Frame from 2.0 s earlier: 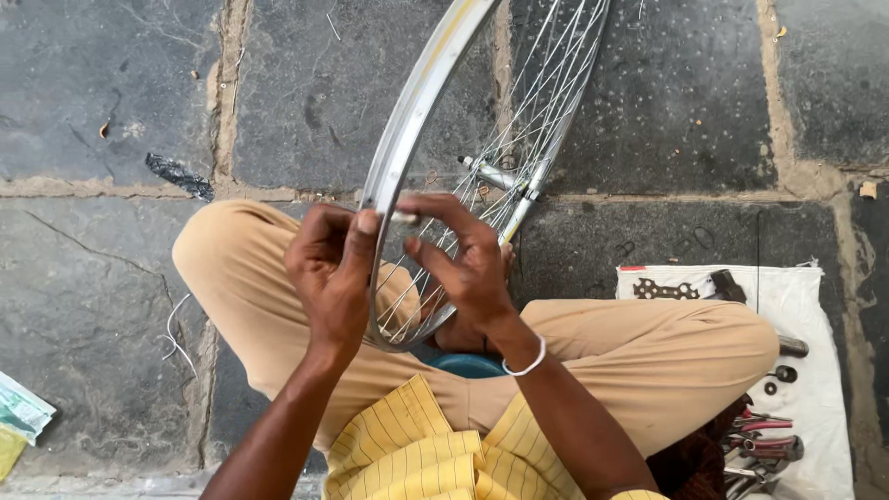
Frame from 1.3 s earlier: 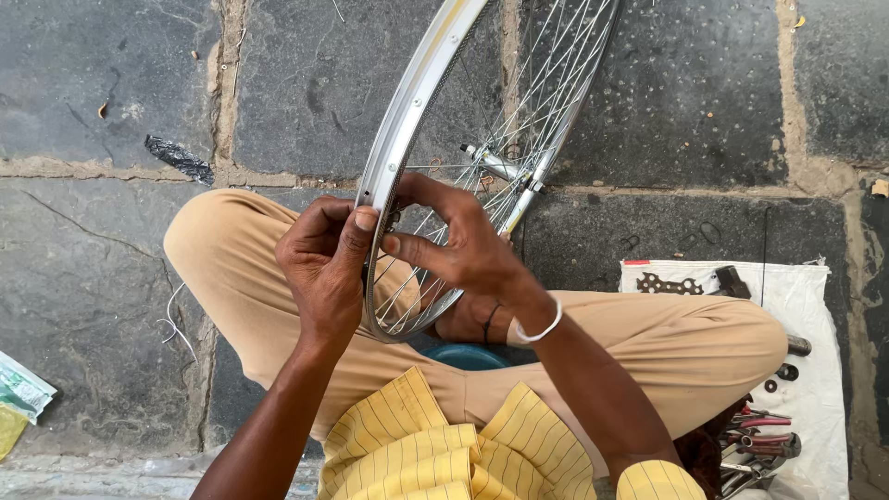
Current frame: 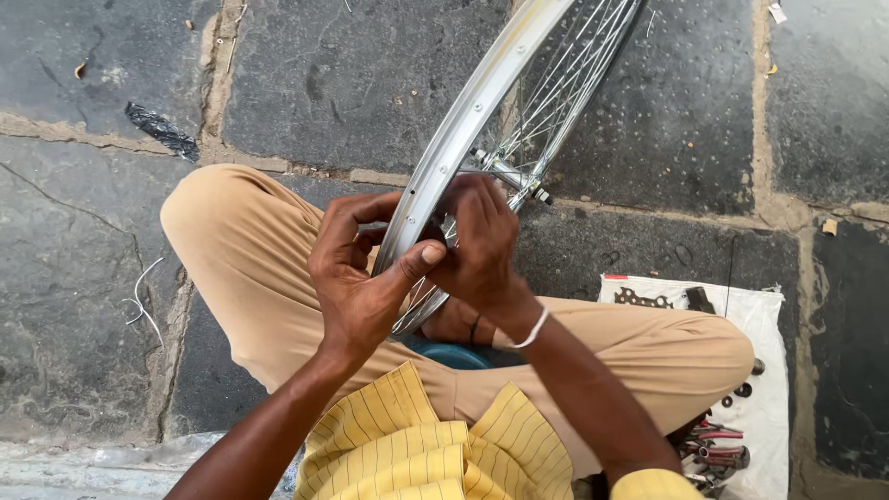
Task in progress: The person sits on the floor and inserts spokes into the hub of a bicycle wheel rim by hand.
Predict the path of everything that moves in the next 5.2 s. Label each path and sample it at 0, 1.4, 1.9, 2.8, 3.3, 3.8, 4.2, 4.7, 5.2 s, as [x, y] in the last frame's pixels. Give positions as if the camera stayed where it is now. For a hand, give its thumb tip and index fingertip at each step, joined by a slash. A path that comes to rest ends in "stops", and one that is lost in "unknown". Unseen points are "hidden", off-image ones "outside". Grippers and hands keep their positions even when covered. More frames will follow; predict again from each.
small metal spoke wrench: [442, 226] [442, 206] [457, 219] [447, 206] [440, 197] [442, 207] [449, 208] [482, 198] [433, 226]
left hand: [430, 253]/[404, 211] [434, 251]/[434, 199] [444, 251]/[430, 232] [458, 257]/[453, 208] [430, 247]/[403, 188] [435, 242]/[429, 201] [440, 246]/[438, 191] [453, 181]/[436, 137] [426, 255]/[403, 221]
right hand: [395, 225]/[432, 192] [432, 247]/[445, 209] [444, 232]/[451, 197] [425, 250]/[456, 222] [428, 242]/[436, 179] [421, 220]/[456, 206] [409, 217]/[452, 190] [468, 221]/[499, 200] [439, 245]/[407, 210]

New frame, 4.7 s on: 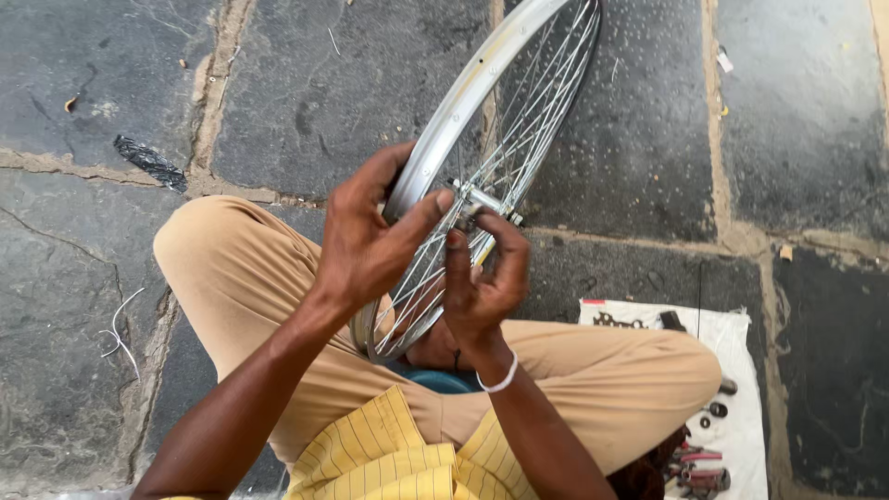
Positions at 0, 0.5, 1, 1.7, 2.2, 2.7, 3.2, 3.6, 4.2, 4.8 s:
small metal spoke wrench: [469, 214] [424, 239] [428, 242] hidden hidden [432, 230] [406, 238] hidden hidden [431, 216]
left hand: [443, 198]/[426, 158] [418, 267]/[395, 235] [424, 263]/[401, 214] [438, 272]/[431, 227] [441, 269]/[421, 217] [433, 265]/[397, 208] [414, 267]/[387, 236] [428, 269]/[414, 227] [437, 271]/[414, 221] [415, 219]/[391, 182]
right hand: [457, 235]/[485, 216] [430, 257]/[399, 225] [398, 242]/[435, 228] [411, 270]/[434, 242] [421, 248]/[443, 227] [427, 243]/[431, 215] [397, 267]/[397, 229] [417, 254]/[437, 221] [425, 264]/[423, 215] [431, 234]/[442, 220]

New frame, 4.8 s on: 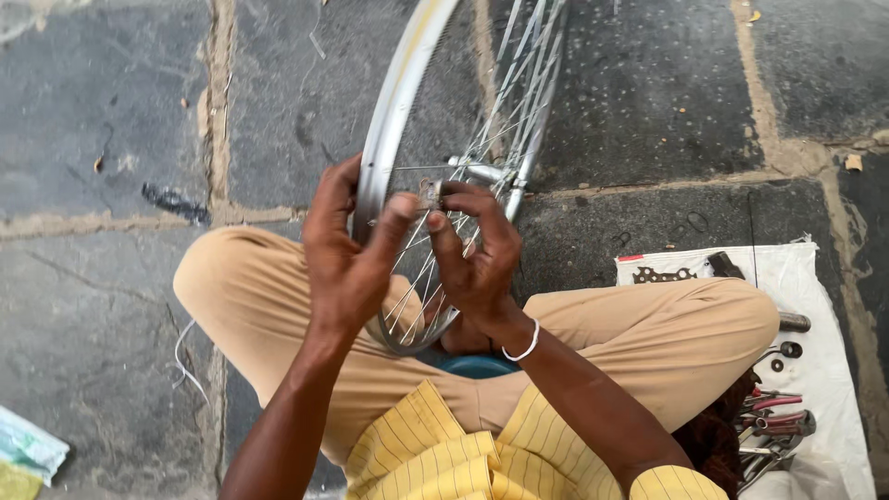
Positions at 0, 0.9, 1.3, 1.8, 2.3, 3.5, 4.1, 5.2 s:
silver spoked bicycle wheel: [469, 161] [477, 149] [467, 150] [482, 149] [478, 142] [472, 144] [472, 144] [464, 152]
small metal spoke wrench: [431, 193] [433, 202] [440, 200] [478, 191] [432, 204] [430, 208] hidden [471, 183]
left hand: [409, 202]/[380, 163] [429, 229]/[413, 212] [435, 244]/[435, 186] [451, 239]/[426, 164] [434, 231]/[416, 189] [420, 241]/[378, 178] [433, 248]/[422, 189] [436, 193]/[417, 153]
right hand: [434, 213]/[445, 195] [432, 234]/[431, 183] [407, 216]/[459, 190] [474, 200]/[487, 167] [409, 205]/[443, 184] [394, 216]/[436, 191] [412, 247]/[437, 211] [459, 206]/[485, 176]

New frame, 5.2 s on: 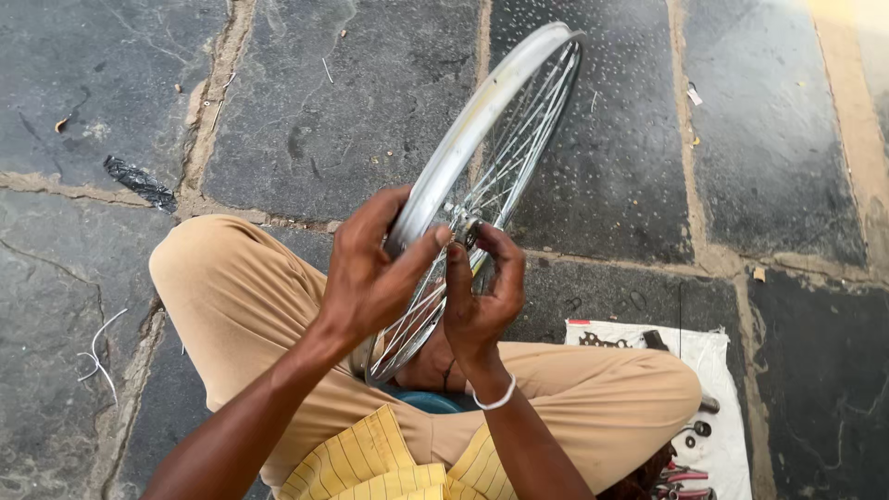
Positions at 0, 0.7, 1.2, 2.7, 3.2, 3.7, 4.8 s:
silver spoked bicycle wheel: [469, 206] [484, 198] [488, 206] [490, 199] [462, 200] [479, 202] [482, 200]
small metal spoke wrench: [468, 232] hidden hidden [423, 252] [435, 226] hidden hidden
left hand: [444, 233]/[427, 200] [438, 282]/[428, 236] [437, 283]/[414, 235] [421, 273]/[406, 239] [431, 245]/[409, 214] [438, 280]/[409, 246] [444, 284]/[420, 230]
right hand: [456, 249]/[481, 229] [418, 280]/[448, 246] [414, 255]/[444, 246] [407, 256]/[432, 237] [429, 246]/[446, 221] [424, 275]/[413, 226] [433, 270]/[429, 230]

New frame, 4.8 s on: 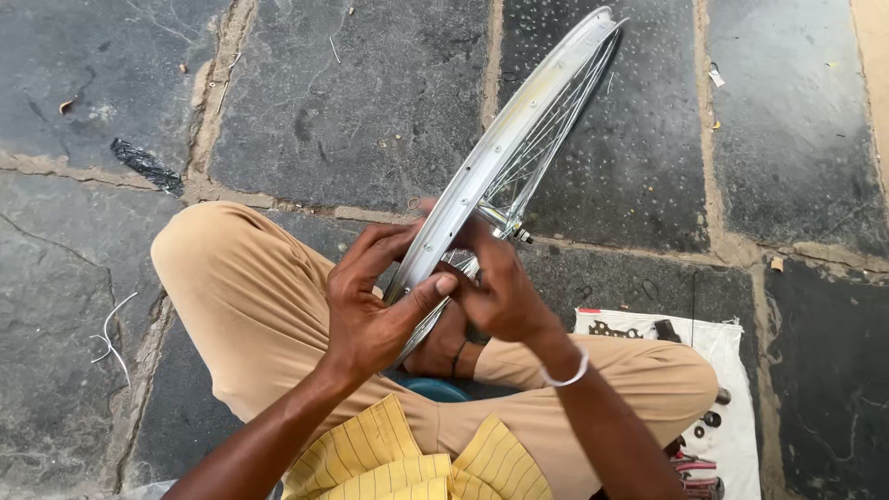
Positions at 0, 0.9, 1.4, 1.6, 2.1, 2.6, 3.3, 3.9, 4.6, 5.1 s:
small metal spoke wrench: hidden [444, 241] [438, 249] [435, 252] [427, 259] [448, 273] [446, 265] [438, 238] [447, 254] [449, 267]
left hand: [453, 282]/[429, 224] [427, 281]/[402, 234] [428, 289]/[412, 252] [435, 291]/[418, 256] [431, 286]/[410, 229] [446, 292]/[420, 233] [443, 293]/[429, 237] [427, 276]/[399, 220] [436, 290]/[424, 244] [451, 298]/[438, 237]
right hand: [442, 267]/[438, 224] [437, 263]/[448, 231] [428, 271]/[418, 235] [431, 276]/[426, 239] [421, 280]/[421, 234] [420, 257]/[433, 219] [422, 268]/[455, 244] [426, 272]/[429, 220] [429, 272]/[449, 238] [436, 272]/[449, 249]

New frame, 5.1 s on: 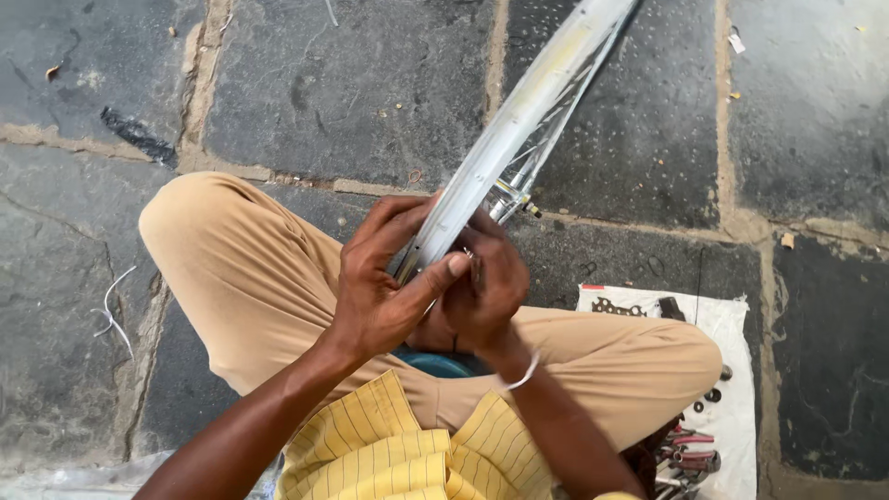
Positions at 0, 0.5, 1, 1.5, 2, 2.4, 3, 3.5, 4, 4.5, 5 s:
silver spoked bicycle wheel: [506, 169] [505, 164] [505, 166] [497, 167] [491, 154] [497, 163] [499, 165] [496, 167] [499, 169] [496, 173] [494, 175]
small metal spoke wrench: [456, 235] [459, 249] [451, 219] [433, 235] hidden hidden hidden [452, 237] [445, 237] [436, 236] [427, 236]
left hand: [459, 267]/[444, 204] [455, 267]/[416, 193] [445, 259]/[421, 204] [433, 255]/[411, 215] [455, 278]/[438, 248] [455, 275]/[436, 228] [459, 281]/[438, 225] [449, 257]/[427, 183] [441, 272]/[410, 220] [435, 277]/[408, 240] [420, 270]/[393, 234]
right hand: [442, 241]/[456, 216] [430, 237]/[453, 212] [445, 236]/[453, 209] [417, 243]/[442, 220] [458, 238]/[480, 184] [431, 245]/[456, 214] [441, 251]/[447, 213] [447, 248]/[445, 220] [443, 267]/[440, 205] [426, 264]/[408, 223] [421, 250]/[401, 206]

